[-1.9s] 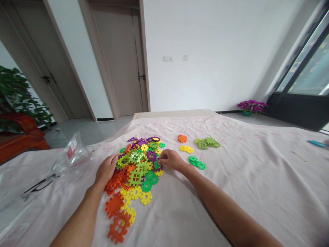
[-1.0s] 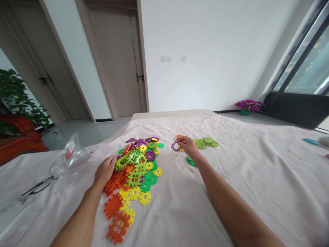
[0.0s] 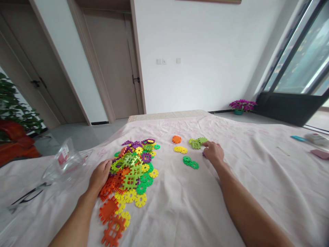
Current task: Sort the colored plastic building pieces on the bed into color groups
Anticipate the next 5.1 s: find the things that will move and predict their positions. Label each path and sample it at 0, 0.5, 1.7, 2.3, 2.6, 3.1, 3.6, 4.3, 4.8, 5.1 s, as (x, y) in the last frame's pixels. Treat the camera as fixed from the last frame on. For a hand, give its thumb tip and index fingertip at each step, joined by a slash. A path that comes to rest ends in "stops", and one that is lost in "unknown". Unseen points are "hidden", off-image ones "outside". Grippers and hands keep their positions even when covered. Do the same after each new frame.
yellow snowflake disc: (154, 174) (154, 173) (179, 151) hidden hidden hidden hidden hidden hidden hidden
green snowflake disc: (149, 181) (149, 181) (149, 181) (149, 181) (148, 181) (145, 178) (163, 163) (172, 162) (179, 162) (179, 162)
right hand: (206, 150)/(201, 145) (154, 175)/(155, 169) (184, 152)/(181, 149) (167, 163)/(163, 162) (149, 185)/(149, 178) (148, 181)/(149, 180) (167, 160)/(165, 163) (166, 163)/(163, 163) (156, 175)/(148, 164) (154, 178)/(147, 168)

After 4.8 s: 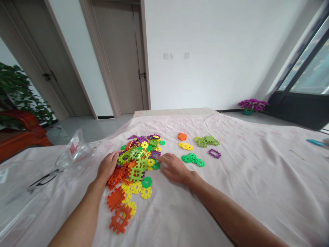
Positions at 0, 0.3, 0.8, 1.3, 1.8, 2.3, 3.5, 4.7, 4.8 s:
green snowflake disc: (156, 165) (157, 167) (158, 168) (177, 154) (181, 156) (186, 159) hidden hidden hidden
green snowflake disc: hidden hidden (157, 170) (158, 171) (158, 171) (158, 169) (186, 155) hidden hidden
light green frame piece: hidden hidden hidden hidden hidden hidden hidden (167, 156) (171, 150)
pile of multicolored plastic pieces: (135, 169) (135, 169) (135, 169) (135, 169) (135, 169) (135, 169) (135, 169) (146, 166) (146, 165)
right hand: (162, 170)/(154, 158) (160, 173)/(153, 162) (160, 170)/(155, 165) (178, 152)/(174, 151) (174, 161)/(169, 159) (160, 170)/(159, 170) (185, 158)/(182, 157) (168, 163)/(166, 150) (171, 157)/(171, 145)

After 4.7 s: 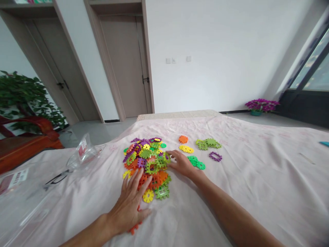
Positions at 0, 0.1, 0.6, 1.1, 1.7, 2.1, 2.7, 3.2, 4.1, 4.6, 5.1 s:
light green frame piece: (167, 158) (171, 153) (207, 142) (209, 145) hidden hidden hidden hidden hidden hidden hidden
small light green piece: hidden hidden (172, 157) (172, 157) (172, 157) (180, 149) (205, 145) hidden hidden hidden hidden
solid orange square piece: (160, 178) (160, 178) (160, 178) (160, 178) (160, 178) (160, 178) (160, 178) (160, 178) (167, 166) (181, 148) (186, 139)
pile of multicolored plastic pieces: (147, 168) (147, 167) (152, 164) (149, 165) stops
left hand: (146, 206)/(151, 178) (152, 194)/(155, 172) (146, 152)/(144, 142) (121, 153)/(119, 149) (128, 156)/(127, 152) stops
right hand: (168, 165)/(165, 152) (171, 159)/(170, 148) (205, 145)/(209, 138) (213, 154)/(210, 152) (171, 163)/(172, 151) (179, 155)/(180, 143) (206, 149)/(206, 144) (202, 151)/(200, 146) (169, 173)/(167, 160) (180, 152)/(183, 146) (189, 141)/(192, 138)

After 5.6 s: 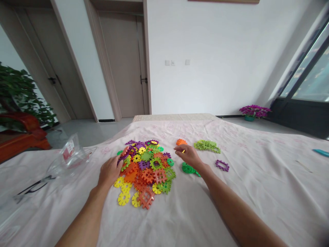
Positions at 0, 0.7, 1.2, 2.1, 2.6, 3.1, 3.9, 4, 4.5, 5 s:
green snowflake disc: (170, 162) (173, 161) (184, 167) hidden hidden hidden hidden hidden hidden hidden
orange rectangular frame piece: (163, 160) (163, 160) (163, 160) (171, 152) (184, 143) stops
small purple piece: (167, 155) (167, 155) (167, 155) (167, 155) (167, 155) (167, 155) (169, 154) (170, 154) (208, 156) (213, 162)
right hand: (177, 152)/(175, 150) (175, 158)/(175, 159) (182, 159)/(181, 162) (175, 152)/(176, 153) (189, 145)/(190, 144) (182, 150)/(179, 144) (173, 155)/(172, 157) (175, 153)/(173, 156) (211, 150)/(209, 152) unknown

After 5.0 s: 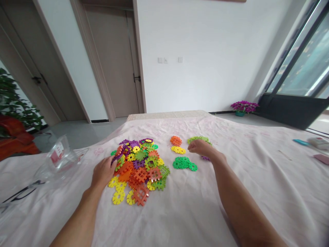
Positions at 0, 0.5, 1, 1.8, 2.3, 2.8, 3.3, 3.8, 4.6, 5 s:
orange square window piece: (155, 174) (155, 173) (175, 143) (172, 139) (173, 139) hidden hidden hidden hidden hidden
small orange piece: (154, 155) (154, 155) (154, 155) (154, 155) (159, 150) (171, 141) (169, 137) stops
light green square frame piece: (151, 163) (151, 163) (151, 163) (151, 163) (151, 163) (151, 163) (151, 163) (151, 165) (194, 141) hidden

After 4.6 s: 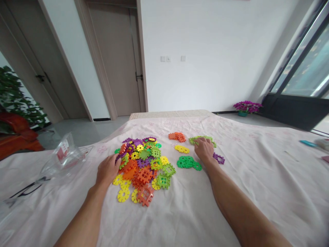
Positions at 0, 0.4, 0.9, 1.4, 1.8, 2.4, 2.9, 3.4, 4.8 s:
light green lattice piece: (168, 169) (168, 169) (168, 169) (187, 141) (196, 140) (195, 139) (195, 139) hidden hidden
small light green window piece: (156, 164) (156, 164) (156, 164) (156, 164) (156, 164) (156, 164) (161, 155) hidden (193, 139)
light green square window piece: (163, 180) (163, 180) (163, 180) (163, 180) (163, 180) (163, 180) (163, 180) (163, 180) (165, 173)
right hand: (196, 144)/(194, 141) (193, 146)/(191, 142) (171, 171)/(171, 164) (190, 142)/(191, 141) (201, 148)/(197, 144) (171, 158)/(167, 152) (166, 153)/(164, 154) unknown

